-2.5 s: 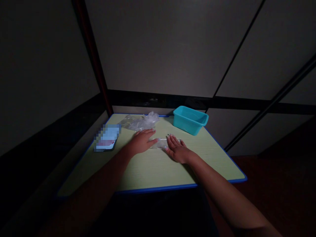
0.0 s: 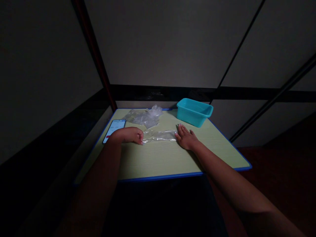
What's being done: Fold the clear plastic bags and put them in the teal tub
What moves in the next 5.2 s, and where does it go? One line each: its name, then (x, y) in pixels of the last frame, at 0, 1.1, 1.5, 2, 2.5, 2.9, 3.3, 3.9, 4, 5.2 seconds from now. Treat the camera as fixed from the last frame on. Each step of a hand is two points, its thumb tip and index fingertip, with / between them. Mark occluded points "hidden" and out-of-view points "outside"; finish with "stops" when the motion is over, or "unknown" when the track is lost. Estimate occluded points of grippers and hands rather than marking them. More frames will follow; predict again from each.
left hand: (142, 144)/(140, 142) (137, 142)/(136, 141) (142, 133)/(139, 135) (144, 134)/(142, 134) (144, 131)/(142, 131) (144, 130)/(143, 130) (166, 135)/(165, 125) (177, 147)/(174, 133) stops

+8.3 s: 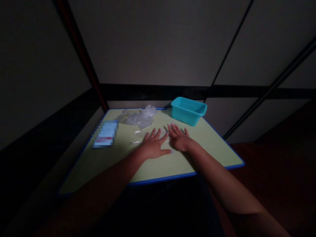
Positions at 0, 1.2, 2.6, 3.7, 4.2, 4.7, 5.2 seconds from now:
right hand: (171, 139)/(168, 126) (174, 137)/(174, 123) (164, 136)/(161, 129) (168, 134)/(166, 125) unknown

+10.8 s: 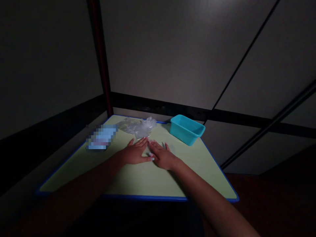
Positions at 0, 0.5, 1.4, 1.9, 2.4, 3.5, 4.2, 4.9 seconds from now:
clear plastic bag folded into a strip: (149, 149) (152, 148) (158, 149) (160, 149) (161, 149) (158, 150) stops
left hand: (152, 159)/(150, 141) (151, 156)/(150, 141) (152, 159)/(156, 146) unknown
right hand: (151, 156)/(149, 142) (157, 152)/(159, 141) (176, 144)/(175, 144) (176, 144)/(180, 147) (175, 145)/(179, 147) (182, 155)/(175, 146) (180, 154)/(174, 146) (180, 152)/(177, 145)

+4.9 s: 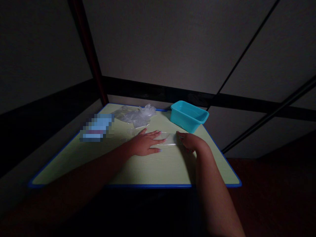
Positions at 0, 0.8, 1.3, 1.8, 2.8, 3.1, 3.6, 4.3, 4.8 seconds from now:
right hand: (181, 140)/(178, 133) (182, 142)/(176, 134) (183, 142)/(176, 134) (183, 142)/(175, 133) (182, 142)/(176, 134) (181, 138)/(177, 131) (174, 142)/(171, 136) stops

